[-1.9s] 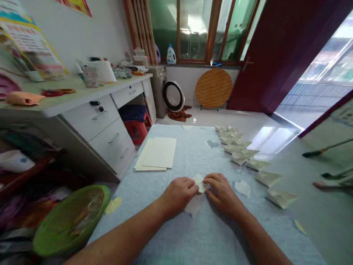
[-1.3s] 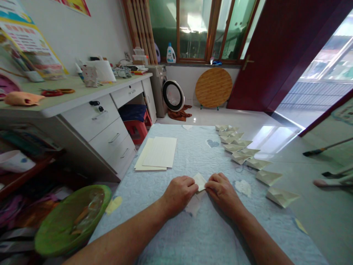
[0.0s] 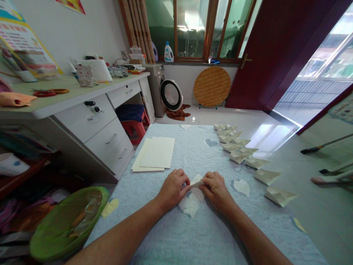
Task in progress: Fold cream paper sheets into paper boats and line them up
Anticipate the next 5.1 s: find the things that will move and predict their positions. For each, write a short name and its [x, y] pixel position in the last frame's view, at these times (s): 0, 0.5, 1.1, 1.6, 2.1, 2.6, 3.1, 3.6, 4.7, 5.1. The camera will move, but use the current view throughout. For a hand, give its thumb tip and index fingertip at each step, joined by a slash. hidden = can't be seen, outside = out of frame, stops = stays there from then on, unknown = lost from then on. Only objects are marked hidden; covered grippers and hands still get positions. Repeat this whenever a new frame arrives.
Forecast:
left hand: [190, 187]/[189, 187] [190, 184]/[189, 186] [190, 183]/[189, 185] [190, 181]/[189, 184] [199, 192]/[202, 187] [196, 190]/[198, 189] [195, 191]/[200, 185] [196, 193]/[200, 186] [190, 195]/[195, 185] [186, 194]/[188, 189]
right hand: [200, 185]/[200, 190] [204, 184]/[204, 186] [206, 182]/[204, 184] [206, 181]/[205, 183] [206, 180]/[205, 182] [206, 180]/[205, 182] [207, 181]/[205, 181] [204, 183]/[206, 180] [205, 186]/[196, 185] [205, 184]/[200, 181]

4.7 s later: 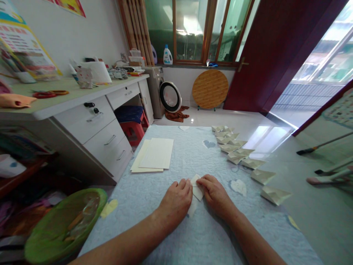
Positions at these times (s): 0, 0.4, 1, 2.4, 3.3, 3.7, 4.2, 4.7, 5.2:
left hand: [188, 195]/[193, 186] [184, 194]/[187, 190] [191, 187]/[193, 173] [191, 192]/[190, 195] [189, 187]/[187, 190] [186, 187]/[185, 188] [186, 183]/[184, 186] stops
right hand: [203, 186]/[194, 186] [203, 184]/[199, 181] [200, 184]/[200, 186] [204, 191]/[198, 190] [200, 186]/[199, 190] [200, 183]/[200, 188] stops

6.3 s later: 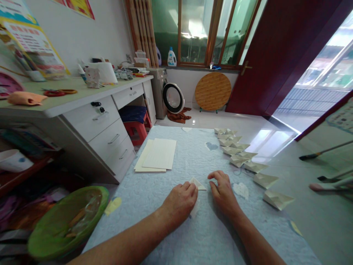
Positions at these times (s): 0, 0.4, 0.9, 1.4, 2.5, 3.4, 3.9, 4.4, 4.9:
small folded cream paper: [196, 185] [193, 183] [191, 186] [190, 186] [196, 180] [199, 183] [199, 184] [203, 186] [203, 187]
left hand: [193, 198]/[196, 192] [192, 199]/[196, 190] [180, 200]/[184, 196] [178, 193]/[181, 194] [198, 185]/[196, 173] [199, 189]/[200, 174] [199, 184]/[200, 181] [202, 191]/[204, 180] [202, 190]/[204, 182]
right hand: [211, 183]/[207, 181] [199, 187]/[194, 189] [200, 189]/[193, 188] [199, 191]/[193, 189] [198, 187]/[196, 181] [199, 185]/[198, 183] [202, 186]/[203, 186] stops

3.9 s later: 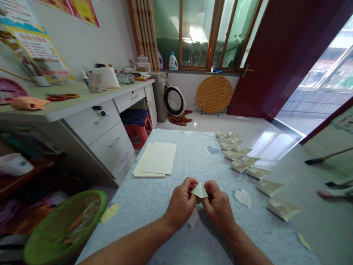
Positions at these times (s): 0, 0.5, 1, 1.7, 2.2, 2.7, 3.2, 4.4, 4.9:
left hand: [200, 191]/[200, 188] [202, 198]/[204, 187] [202, 197]/[204, 189] [198, 193]/[201, 187] [199, 198]/[196, 178] [204, 198]/[200, 205] [204, 207]/[200, 207] [195, 191]/[199, 190] [195, 201]/[199, 193]

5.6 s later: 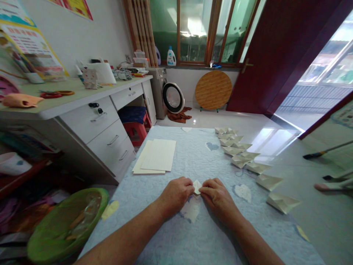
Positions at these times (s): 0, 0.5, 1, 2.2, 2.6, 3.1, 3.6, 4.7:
left hand: [194, 193]/[193, 196] [191, 187]/[191, 190] [193, 185]/[191, 189] [197, 186]/[196, 186] [197, 189]/[198, 189] [198, 187]/[196, 189] [195, 188]/[197, 190] [193, 185]/[189, 186]
right hand: [200, 193]/[197, 198] [202, 187]/[200, 192] [202, 185]/[202, 190] [200, 187]/[200, 189] [200, 188]/[199, 191] [201, 186]/[200, 190] [200, 187]/[200, 192] [202, 184]/[203, 190]

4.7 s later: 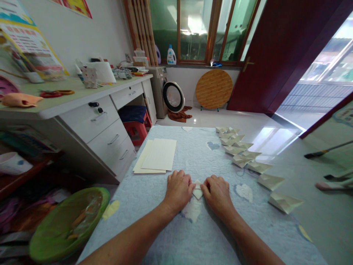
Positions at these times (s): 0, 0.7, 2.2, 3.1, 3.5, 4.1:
left hand: [194, 184]/[190, 186] [194, 195]/[199, 189] [192, 189]/[194, 176] [198, 187]/[200, 188] [196, 194]/[195, 197] [196, 195]/[195, 198]
right hand: [203, 184]/[204, 189] [202, 185]/[202, 188] [200, 189]/[202, 191] [208, 190]/[205, 193] [209, 195]/[203, 195] [204, 194]/[201, 197]

